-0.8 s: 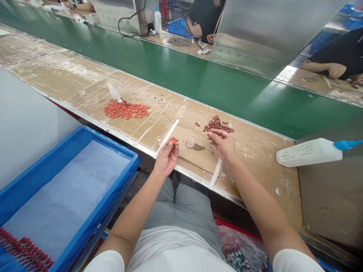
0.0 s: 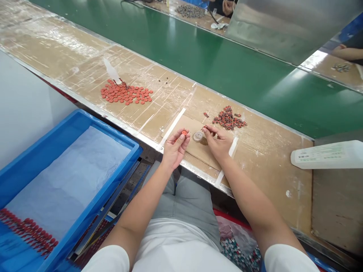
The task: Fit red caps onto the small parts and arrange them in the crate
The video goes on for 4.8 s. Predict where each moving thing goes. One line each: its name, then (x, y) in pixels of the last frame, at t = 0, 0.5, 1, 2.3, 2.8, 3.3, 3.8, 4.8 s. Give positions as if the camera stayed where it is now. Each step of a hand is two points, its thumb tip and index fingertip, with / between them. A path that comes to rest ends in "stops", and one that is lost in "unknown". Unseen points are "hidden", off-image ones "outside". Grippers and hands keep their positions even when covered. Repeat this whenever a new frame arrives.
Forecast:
small red and black figurine: (204, 128) (202, 130) (202, 129) (205, 158) (204, 158) (205, 160) (206, 163) (202, 162)
round red cap: (184, 133) (184, 133) (184, 133) (196, 158) (197, 159) (198, 161) (200, 164) (197, 164)
left hand: (184, 136)/(183, 130) (184, 135)/(183, 129) (183, 135)/(182, 129) (195, 158)/(197, 152) (196, 159)/(196, 152) (197, 160)/(198, 154) (199, 164)/(198, 156) (196, 163)/(197, 159)
right hand: (205, 130)/(205, 125) (203, 132)/(201, 128) (203, 132)/(202, 128) (205, 162)/(209, 155) (204, 163)/(207, 156) (204, 164)/(210, 158) (204, 167)/(208, 161) (201, 166)/(204, 159)

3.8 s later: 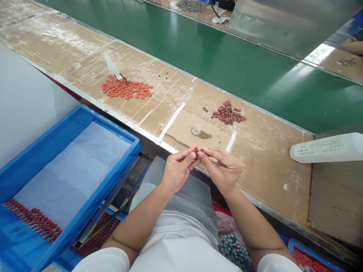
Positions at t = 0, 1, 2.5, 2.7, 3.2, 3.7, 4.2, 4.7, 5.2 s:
small red and black figurine: (201, 150) (199, 150) (192, 150) (192, 152) (184, 149) (156, 108) (157, 105) (155, 103) (155, 103)
round red cap: (196, 151) (194, 151) (189, 152) (188, 155) (183, 154) (173, 136) (164, 120) (157, 106) (157, 106)
handful of red caps: hidden hidden (170, 163) (171, 163) (165, 161) (132, 164) (118, 165) (132, 164) hidden
left hand: (195, 154)/(195, 147) (193, 153)/(194, 150) (183, 156)/(183, 150) (184, 157)/(183, 152) (176, 157)/(175, 151) (125, 153)/(138, 144) (111, 156)/(123, 144) (127, 151)/(141, 143) (144, 149)/(156, 143)
right hand: (201, 157)/(204, 150) (198, 156)/(201, 149) (192, 153)/(197, 145) (190, 156)/(195, 145) (182, 153)/(184, 145) (154, 107)/(154, 105) (154, 105)/(156, 98) (134, 172)/(125, 166) (147, 165)/(141, 162)

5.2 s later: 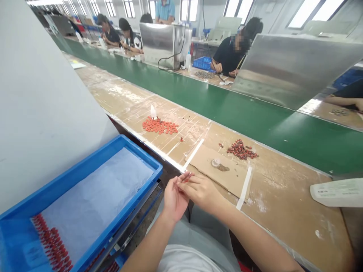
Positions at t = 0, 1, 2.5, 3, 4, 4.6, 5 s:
small red and black figurine: (221, 145) (221, 145) (221, 145) (221, 145) (227, 155) (222, 157) (221, 157)
round red cap: hidden (206, 183) (199, 179) (196, 177) (206, 168) stops
left hand: (179, 176)/(189, 172) (203, 183)/(205, 178) (197, 180)/(197, 176) (194, 179)/(194, 175) (204, 170)/(204, 166) (208, 170)/(207, 166) (207, 171)/(206, 166)
right hand: (184, 190)/(178, 188) (218, 197)/(210, 189) (228, 148)/(227, 145) (222, 145)/(221, 145) (228, 156)/(228, 151) (223, 160)/(222, 156) (221, 160)/(221, 156)

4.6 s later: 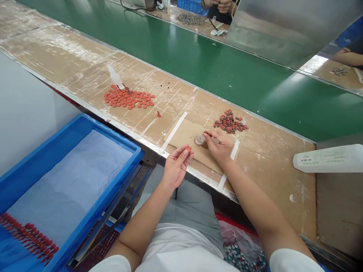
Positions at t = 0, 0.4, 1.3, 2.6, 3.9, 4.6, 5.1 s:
small red and black figurine: (205, 133) (204, 133) (209, 147) (202, 158) (199, 160) stops
round red cap: (188, 150) (187, 150) (193, 155) (195, 159) (193, 162) (193, 162) (193, 165)
left hand: (187, 151)/(187, 146) (186, 152)/(185, 147) (192, 157)/(193, 151) (193, 161)/(193, 155) (192, 165)/(192, 157) (192, 165)/(191, 159) (193, 168)/(190, 162)
right hand: (206, 136)/(205, 132) (205, 137)/(204, 132) (210, 150)/(212, 144) (201, 163)/(205, 156) (198, 166)/(201, 159) (198, 164)/(201, 156) (196, 166)/(200, 158)

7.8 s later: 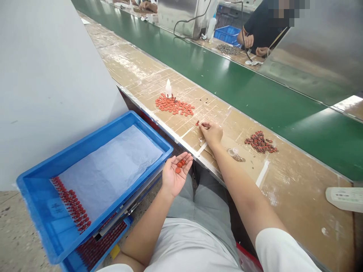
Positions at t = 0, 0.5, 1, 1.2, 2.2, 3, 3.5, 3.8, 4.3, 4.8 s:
round red cap: hidden hidden (198, 169) (201, 171) (216, 164) (236, 159) (243, 141) (236, 144) (225, 145) (229, 139)
handful of red caps: (180, 165) (180, 167) (193, 173) (196, 175) (211, 170) (233, 164) (241, 148) (234, 152) hidden hidden
left hand: (177, 157)/(185, 153) (176, 157)/(187, 153) (192, 161)/(203, 156) (195, 163)/(205, 159) (215, 161)/(221, 160) (232, 158)/(234, 154) (240, 141)/(243, 135) (234, 146)/(237, 141) (223, 147)/(225, 142) (228, 142)/(229, 138)
right hand: (201, 124)/(202, 124) (208, 133)/(208, 126) (202, 174)/(201, 164) (204, 176)/(202, 166) (217, 171)/(220, 158) (249, 144)/(245, 141) (248, 140)/(248, 139) (248, 139)/(244, 140) (250, 141)/(247, 137) (249, 143)/(250, 139)

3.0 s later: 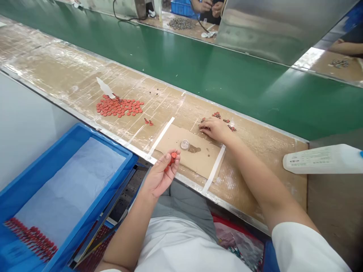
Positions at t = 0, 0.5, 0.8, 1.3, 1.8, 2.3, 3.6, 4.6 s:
small red and black figurine: hidden hidden (199, 124) (196, 126) (195, 130) (187, 137) (189, 136) (184, 149)
round red cap: (174, 155) (175, 134) (168, 140) (160, 143) (166, 134) (167, 139) (167, 140) (178, 151)
handful of red caps: (171, 162) (174, 143) (166, 149) hidden hidden hidden hidden hidden
left hand: (170, 155)/(172, 150) (172, 136)/(173, 128) (165, 143)/(167, 136) (158, 146)/(159, 140) (166, 137)/(166, 132) (167, 141)/(168, 136) (167, 142)/(167, 137) (176, 152)/(178, 147)
right hand: (201, 130)/(198, 128) (202, 126)/(201, 125) (200, 125)/(199, 126) (197, 128)/(196, 124) (195, 131)/(197, 126) (188, 140)/(188, 136) (189, 138)/(191, 134) (184, 154)/(186, 148)

